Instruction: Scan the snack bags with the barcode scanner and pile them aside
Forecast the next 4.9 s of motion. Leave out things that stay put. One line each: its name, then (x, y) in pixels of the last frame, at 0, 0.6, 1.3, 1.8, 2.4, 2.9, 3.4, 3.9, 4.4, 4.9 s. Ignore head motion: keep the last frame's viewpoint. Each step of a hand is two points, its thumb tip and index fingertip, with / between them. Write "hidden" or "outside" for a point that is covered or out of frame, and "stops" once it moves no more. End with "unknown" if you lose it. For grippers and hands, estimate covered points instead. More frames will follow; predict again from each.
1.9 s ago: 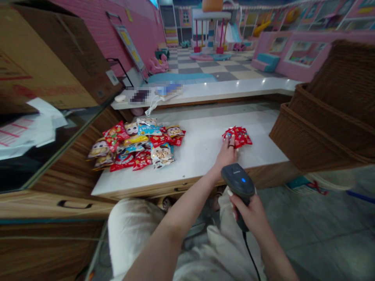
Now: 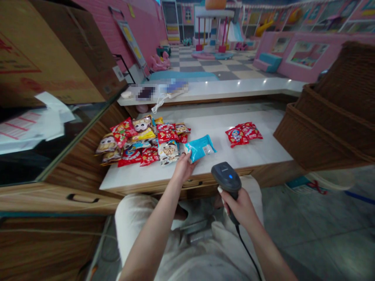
gray barcode scanner: (227, 180) (228, 179) (228, 178) (239, 178) (245, 178) (224, 179) (225, 178) (223, 178) (223, 177) (230, 178)
blue and white snack bag: (200, 148) (201, 149) (202, 149) (227, 138) (240, 133) stops
red snack bag: (167, 133) (167, 133) (167, 133) (167, 133) (167, 133) (166, 133) (191, 136) (201, 151) (201, 152) (204, 144)
left hand: (194, 149)/(189, 152) (194, 150)/(190, 151) (194, 150)/(190, 151) (225, 147)/(225, 136) (233, 142)/(234, 129) (177, 142)/(175, 131) (184, 136)/(186, 135) (193, 146)/(195, 148) (194, 150)/(195, 149) (200, 145)/(200, 140)
right hand: (216, 189)/(225, 199) (218, 189)/(226, 199) (218, 188)/(225, 198) (229, 189)/(235, 200) (234, 188)/(240, 201) (213, 191)/(221, 201) (214, 191)/(223, 200) (213, 189)/(221, 197) (214, 189)/(220, 198) (220, 190)/(227, 198)

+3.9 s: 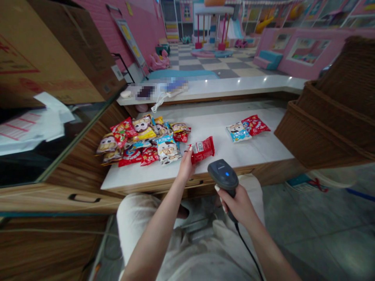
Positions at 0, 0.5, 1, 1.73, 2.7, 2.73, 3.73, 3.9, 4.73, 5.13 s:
gray barcode scanner: (224, 177) (223, 176) (231, 176) (246, 175) (233, 176) (233, 176) (223, 175) (223, 175) (240, 174) (242, 173)
red snack bag: (202, 150) (201, 151) (204, 143) (236, 129) stops
yellow cartoon snack bag: (180, 127) (180, 127) (180, 127) (180, 127) (203, 136) (205, 139) (205, 148) (204, 149) (228, 130) (228, 124)
left hand: (193, 145)/(195, 147) (194, 149)/(195, 148) (200, 143)/(200, 139) (234, 138)/(231, 125) (198, 136)/(196, 133) (198, 139)/(196, 136) (196, 145)/(197, 148) (196, 145)/(198, 147) (226, 139)/(225, 128) (231, 137)/(228, 124)
right hand: (214, 188)/(222, 196) (214, 188)/(221, 197) (220, 188)/(228, 197) (235, 186)/(240, 196) (224, 189)/(230, 197) (224, 189)/(230, 197) (214, 187)/(221, 195) (214, 187)/(221, 196) (230, 185)/(235, 194) (232, 184)/(238, 193)

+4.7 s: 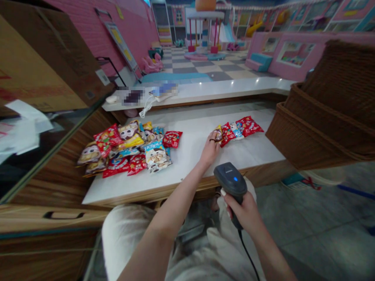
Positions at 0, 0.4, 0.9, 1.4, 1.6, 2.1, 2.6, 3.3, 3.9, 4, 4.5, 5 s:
gray barcode scanner: (231, 181) (233, 179) (223, 181) (222, 183) (219, 185) (209, 183) (208, 182) (223, 181) (223, 183) (219, 184) (210, 187) (211, 187)
red snack bag: (172, 139) (172, 139) (174, 137) (190, 140) (192, 152) (191, 152) (191, 151) (198, 133) (210, 134) stops
blue and white snack bag: (156, 156) (156, 156) (156, 156) (156, 156) (156, 156) (156, 156) (156, 156) (156, 156) (156, 156) (156, 156) (154, 155) (184, 154)
left hand: (218, 143)/(217, 131) (223, 140)/(220, 128) (176, 142)/(174, 135) (186, 143)/(187, 137) (186, 157)/(186, 152) (184, 151)/(185, 155) (185, 153)/(187, 150) (199, 135)/(199, 130) (197, 149)/(194, 136) (182, 156)/(177, 143) (164, 160)/(154, 148) (171, 151)/(178, 147)
right hand: (220, 194)/(227, 203) (223, 192)/(229, 201) (214, 195)/(221, 204) (213, 198)/(220, 207) (208, 198)/(217, 207) (200, 197)/(208, 204) (199, 196)/(206, 205) (213, 195)/(221, 204) (213, 197)/(222, 209) (208, 199)/(218, 210) (200, 203)/(209, 208) (201, 202)/(210, 209)

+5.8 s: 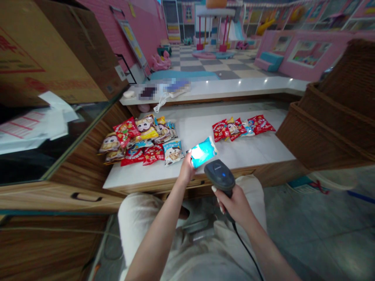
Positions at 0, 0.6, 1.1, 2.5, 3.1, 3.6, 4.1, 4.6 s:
gray barcode scanner: (220, 177) (226, 177) (238, 175) (221, 178) (214, 178) (217, 178) (239, 176) (233, 177)
blue and white snack bag: (203, 153) (203, 144) (217, 124) (209, 129) stops
blue and white snack bag: (173, 151) (173, 151) (173, 151) (192, 152) (195, 156) (194, 154) (220, 114) (218, 123)
left hand: (194, 145)/(198, 145) (194, 141)/(198, 141) (228, 127)/(218, 120) (184, 146)/(188, 146) (187, 148)/(192, 148) (187, 148)/(191, 148) (226, 121)/(222, 114) (214, 138)/(212, 126)
right hand: (211, 189)/(219, 199) (216, 189)/(225, 197) (229, 186)/(236, 196) (212, 191)/(220, 199) (206, 191)/(212, 198) (207, 191)/(216, 198) (229, 187)/(234, 196) (224, 189)/(232, 202)

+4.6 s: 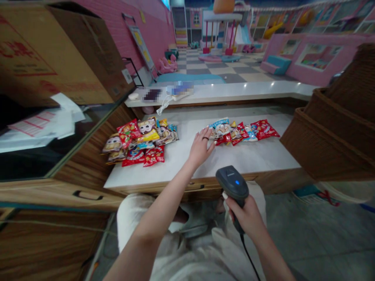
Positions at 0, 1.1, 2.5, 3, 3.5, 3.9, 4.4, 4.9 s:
gray barcode scanner: (233, 184) (217, 186) (208, 184) (221, 184) (240, 183) (227, 185) (214, 186) (214, 186)
red snack bag: (129, 133) (133, 132) (188, 158) (196, 146) (235, 128) (232, 127) stops
yellow cartoon snack bag: (148, 130) (148, 130) (148, 130) (148, 130) (148, 130) (148, 130) (147, 130) (168, 145)
left hand: (215, 142)/(213, 130) (139, 142)/(137, 138) (182, 154)/(188, 156) (195, 142)/(196, 140) (240, 132)/(238, 123) (210, 138)/(210, 126) (153, 141)/(150, 125) (162, 144)/(165, 144)
right hand: (222, 196)/(230, 210) (206, 201)/(215, 211) (200, 197)/(207, 206) (211, 196)/(220, 204) (229, 193)/(234, 203) (217, 196)/(225, 209) (203, 200)/(213, 210) (205, 199)/(213, 208)

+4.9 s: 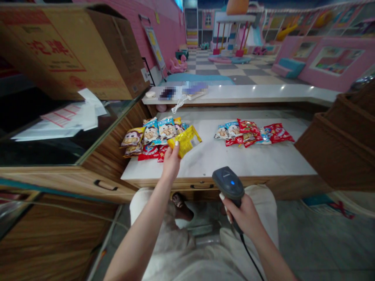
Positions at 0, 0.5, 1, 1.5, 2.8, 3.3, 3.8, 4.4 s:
gray barcode scanner: (229, 185) (229, 185) (227, 184) (230, 185) (239, 185) (232, 186) (231, 186) (223, 184)
yellow cartoon snack bag: (185, 141) (200, 151) (201, 152) (199, 150) (242, 123) stops
blue and white snack bag: (167, 129) (167, 129) (167, 129) (167, 129) (167, 129) (166, 127) (182, 135) (202, 154)
left hand: (178, 140)/(180, 141) (191, 147)/(190, 148) (193, 147)/(191, 150) (193, 148)/(191, 148) (214, 144)/(213, 130) (175, 137)/(172, 123) (179, 136)/(179, 131) (196, 150)/(195, 153)
right hand: (219, 197)/(226, 206) (219, 196)/(226, 204) (218, 195)/(223, 205) (222, 196)/(227, 203) (228, 196)/(236, 206) (222, 198)/(229, 208) (221, 198)/(228, 208) (215, 196)/(221, 204)

